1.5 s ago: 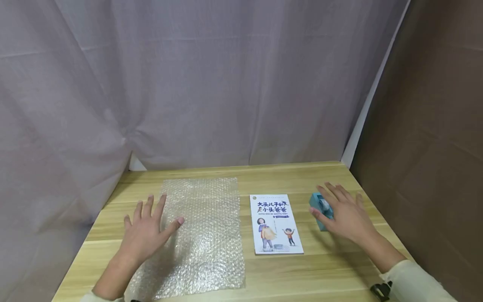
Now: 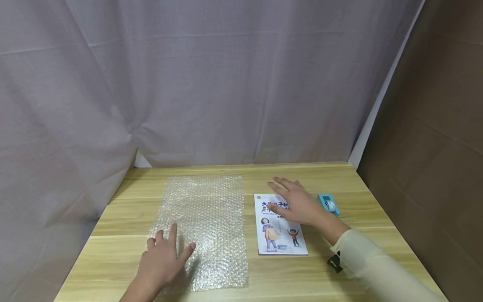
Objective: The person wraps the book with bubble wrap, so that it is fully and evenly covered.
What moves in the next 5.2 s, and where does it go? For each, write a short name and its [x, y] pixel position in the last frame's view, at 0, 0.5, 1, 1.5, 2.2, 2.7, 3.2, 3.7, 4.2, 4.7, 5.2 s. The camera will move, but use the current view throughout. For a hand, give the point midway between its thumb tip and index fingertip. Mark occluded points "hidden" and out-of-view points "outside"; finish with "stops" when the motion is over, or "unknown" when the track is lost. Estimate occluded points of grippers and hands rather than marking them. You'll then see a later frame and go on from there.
left hand: [194, 232] [194, 244] [197, 251] [197, 260] [196, 259] [193, 258] [192, 257] [191, 257] stops
right hand: [276, 193] [261, 194] [251, 196] [244, 199] [240, 203] [239, 201] [241, 199] [241, 199] [242, 197] stops

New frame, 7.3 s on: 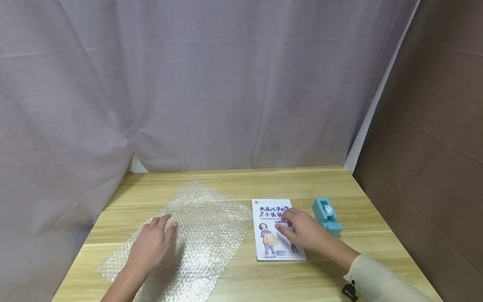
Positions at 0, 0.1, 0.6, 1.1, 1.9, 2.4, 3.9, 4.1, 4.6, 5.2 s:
left hand: [183, 217] [185, 217] [195, 216] [207, 218] [225, 221] [238, 225] [260, 231] [262, 230] [270, 225] [270, 221]
right hand: [286, 225] [290, 226] [304, 235] [307, 242] stops

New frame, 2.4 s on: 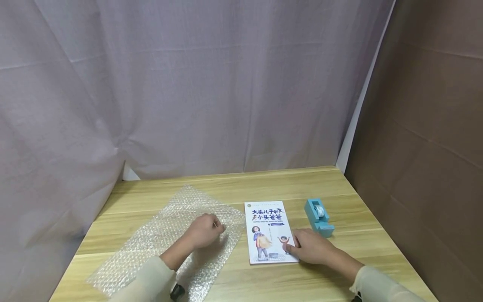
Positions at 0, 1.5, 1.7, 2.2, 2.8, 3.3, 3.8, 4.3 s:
left hand: [231, 228] [253, 234] [255, 233] [263, 228] [263, 223] [261, 224] [256, 224] [248, 225]
right hand: [298, 247] [297, 247] [297, 247] [299, 247] [299, 245] [297, 229] [298, 229] [290, 227]

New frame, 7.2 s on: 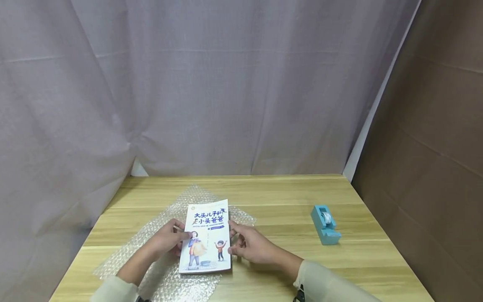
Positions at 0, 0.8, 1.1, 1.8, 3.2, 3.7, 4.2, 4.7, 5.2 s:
white illustrated children's book: [206, 236] [196, 238] [193, 238] [191, 239] stops
left hand: [198, 232] [187, 232] [184, 232] [181, 233] [183, 229] [183, 229] [184, 228] [183, 206] [184, 201]
right hand: [236, 234] [226, 235] [224, 236] [223, 238] [217, 251] stops

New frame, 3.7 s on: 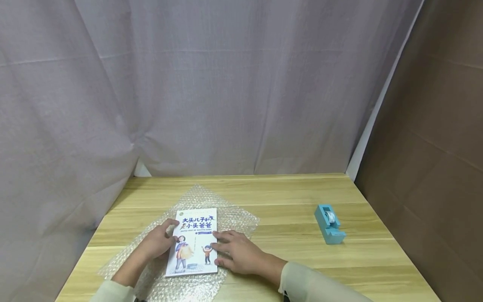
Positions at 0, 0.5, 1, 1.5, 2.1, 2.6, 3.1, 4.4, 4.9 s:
left hand: [187, 229] [188, 228] [187, 206] [187, 201] [192, 201] [196, 200] [198, 219] [210, 228] [209, 230]
right hand: [221, 252] [221, 252] [220, 252] [220, 252] [220, 253] [220, 252] [221, 252] [218, 252] [215, 242]

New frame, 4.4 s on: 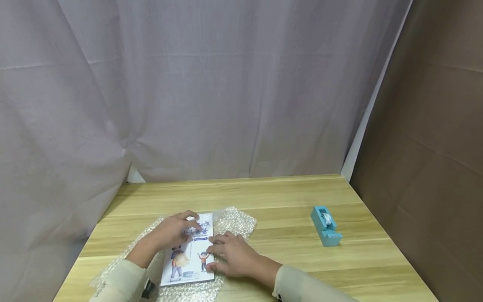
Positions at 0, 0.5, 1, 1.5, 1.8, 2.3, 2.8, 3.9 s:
left hand: [206, 233] [205, 235] [205, 235] [205, 235] [204, 235] [200, 251] [197, 264] outside
right hand: [214, 258] [211, 248] stops

